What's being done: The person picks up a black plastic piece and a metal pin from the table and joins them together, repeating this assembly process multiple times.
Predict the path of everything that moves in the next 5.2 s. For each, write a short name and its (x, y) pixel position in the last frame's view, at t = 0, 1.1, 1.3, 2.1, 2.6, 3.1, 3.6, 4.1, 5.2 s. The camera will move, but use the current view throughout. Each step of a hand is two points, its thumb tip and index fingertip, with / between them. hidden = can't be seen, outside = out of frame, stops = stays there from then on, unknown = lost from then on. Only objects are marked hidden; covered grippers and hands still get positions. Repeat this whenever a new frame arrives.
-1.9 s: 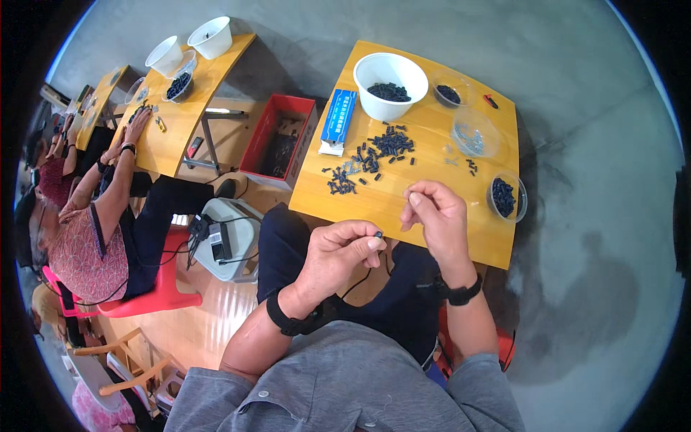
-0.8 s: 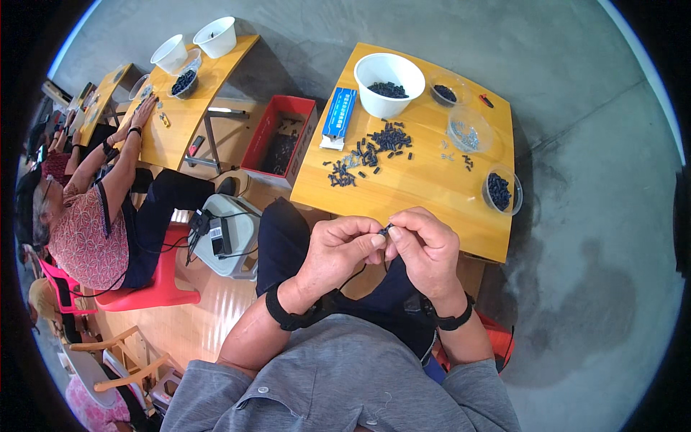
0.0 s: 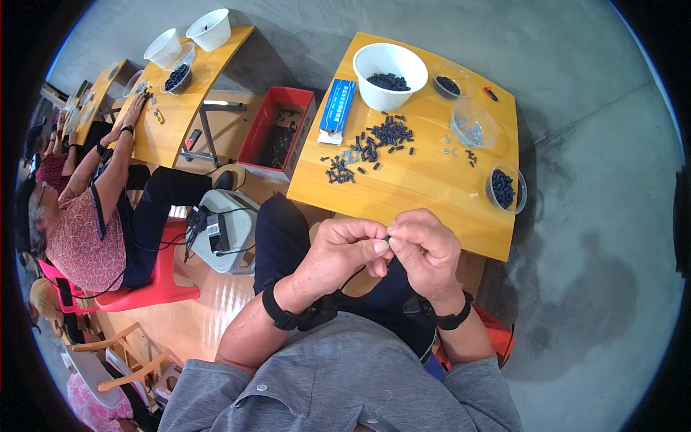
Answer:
black plastic sleeve piece: (387, 239) (391, 247) (391, 254) hidden hidden hidden hidden hidden hidden
small black plastic insert: (389, 238) (392, 245) (393, 252) hidden hidden hidden hidden hidden hidden
left hand: (385, 244)/(391, 246) (387, 257)/(395, 248) (387, 262)/(396, 254) (385, 250)/(396, 244) (321, 130)/(337, 133) (316, 117)/(342, 127) (352, 153)/(353, 149) (327, 155)/(326, 150) (346, 180)/(348, 179)
right hand: (395, 239)/(394, 232) (407, 219)/(391, 272) (406, 227)/(392, 279) (393, 226)/(376, 250) (504, 174)/(509, 187) (338, 254)/(331, 229) (310, 260)/(308, 250) (307, 251)/(310, 249) (392, 167)/(388, 164)

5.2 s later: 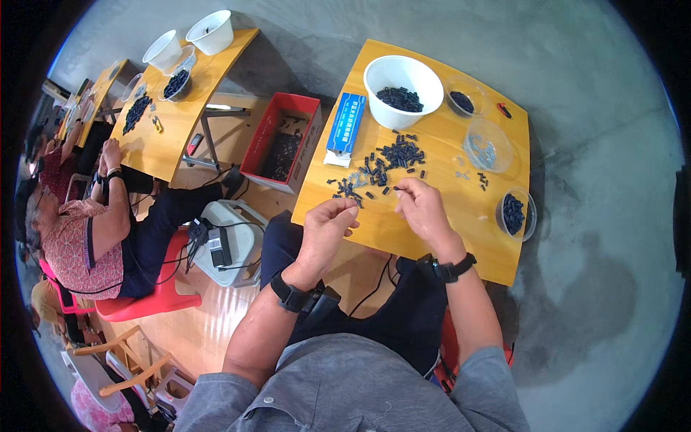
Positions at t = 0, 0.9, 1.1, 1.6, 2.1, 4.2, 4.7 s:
black plastic sleeve piece: (397, 188) (386, 234) (380, 236) (381, 235) (382, 237) (365, 235) (365, 234)
left hand: (353, 208)/(355, 206) (380, 237)/(386, 234) (378, 240)/(382, 240) (379, 241)/(382, 238) (380, 243)/(383, 233) (363, 237)/(365, 240) (363, 238)/(365, 241)
right hand: (401, 192)/(397, 189) (394, 240)/(394, 234) (391, 241)/(390, 238) (390, 240)/(393, 237) (392, 243)/(391, 236) (465, 191)/(465, 184) (457, 193)/(453, 189)

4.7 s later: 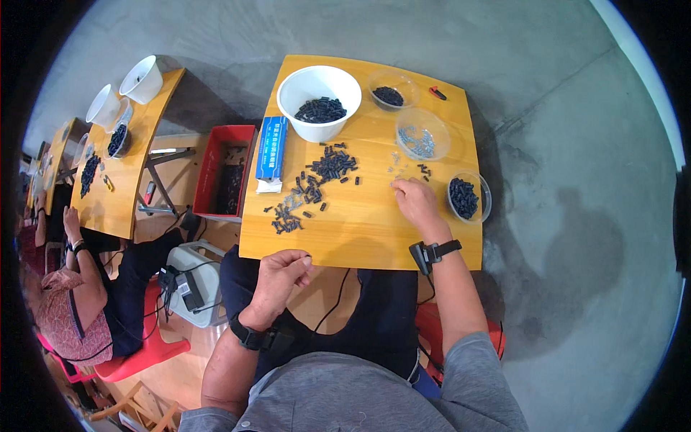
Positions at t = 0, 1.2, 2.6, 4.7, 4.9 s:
black plastic sleeve piece: (309, 255) hidden hidden (346, 286) (347, 303)
small metal pin: hidden hidden hidden (366, 269) (357, 290)
left hand: (308, 259)/(311, 261) (303, 260)/(308, 261) (306, 263)/(310, 265) (341, 292)/(348, 286) (344, 311)/(351, 305)
right hand: (400, 190)/(396, 187) (416, 184)/(420, 175) (410, 170)/(417, 158) (377, 266)/(368, 263) (365, 291)/(356, 285)

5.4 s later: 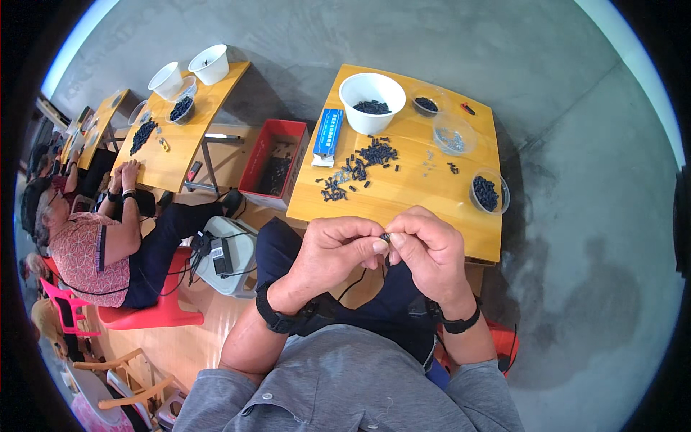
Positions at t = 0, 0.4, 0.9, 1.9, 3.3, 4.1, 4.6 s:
black plastic sleeve piece: (384, 237) (378, 237) (375, 240) (353, 220) (345, 217) (346, 209) (363, 213)
small black plastic insert: hidden hidden hidden hidden (367, 174) (371, 168) (370, 208)
right hand: (398, 234)/(390, 233) (384, 242)/(384, 237) (384, 244)/(383, 240) (369, 181)/(367, 172) (370, 176)/(372, 173) (377, 171)/(375, 170) (380, 210)/(374, 204)

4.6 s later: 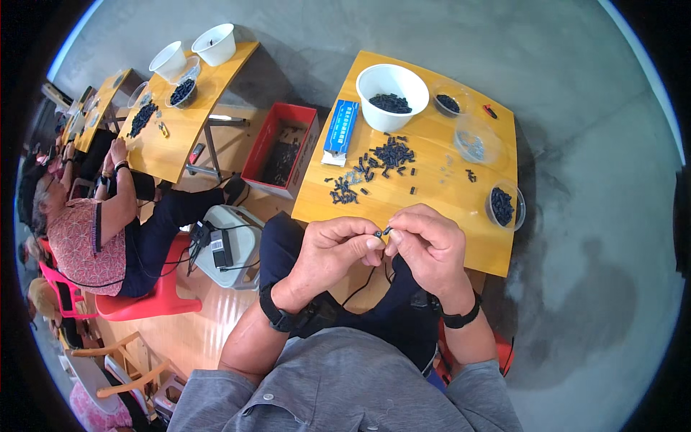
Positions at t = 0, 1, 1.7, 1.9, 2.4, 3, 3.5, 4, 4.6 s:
black plastic sleeve piece: (378, 233) (381, 238) (392, 237) (391, 238) (391, 239) (393, 256) hidden hidden hidden
small black plastic insert: (387, 230) (384, 237) (394, 235) (394, 237) (394, 236) (394, 254) hidden hidden hidden
left hand: (376, 240)/(381, 240) (380, 244)/(384, 246) (391, 242)/(396, 246) (391, 243)/(394, 248) (390, 249)/(393, 244) (389, 260)/(399, 258) (382, 266)/(395, 259) (372, 248)/(378, 235) (366, 241)/(368, 238)
right hand: (398, 233)/(392, 226) (391, 240)/(390, 234) (403, 237)/(401, 234) (402, 237)/(401, 234) (417, 222)/(401, 243) (407, 235)/(388, 279) (385, 246)/(389, 278) (495, 202)/(497, 215) (415, 180)/(412, 176)

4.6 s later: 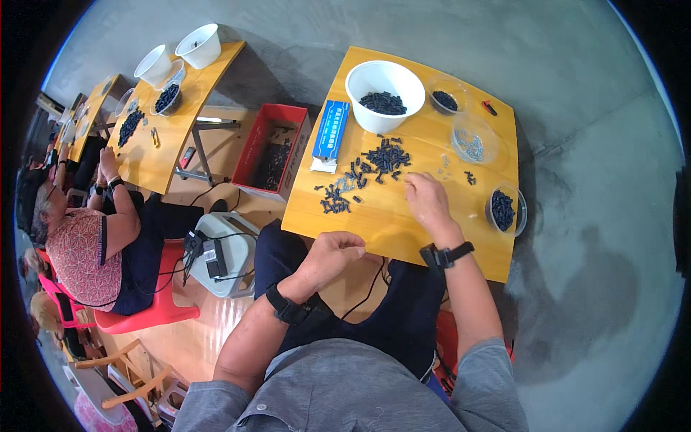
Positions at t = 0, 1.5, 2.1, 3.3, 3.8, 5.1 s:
black plastic sleeve piece: hidden (375, 186) (371, 218) (356, 235) (356, 237) (349, 237)
left hand: (359, 252)/(361, 249) (350, 232)/(351, 227) (369, 234)/(370, 221) (354, 239)/(358, 239) (354, 241)/(358, 242) (350, 243)/(353, 242)
right hand: (410, 185)/(407, 180) (380, 189)/(378, 191) (381, 218)/(375, 217) (438, 190)/(440, 187) (431, 185)/(432, 181) (434, 192)/(435, 188)

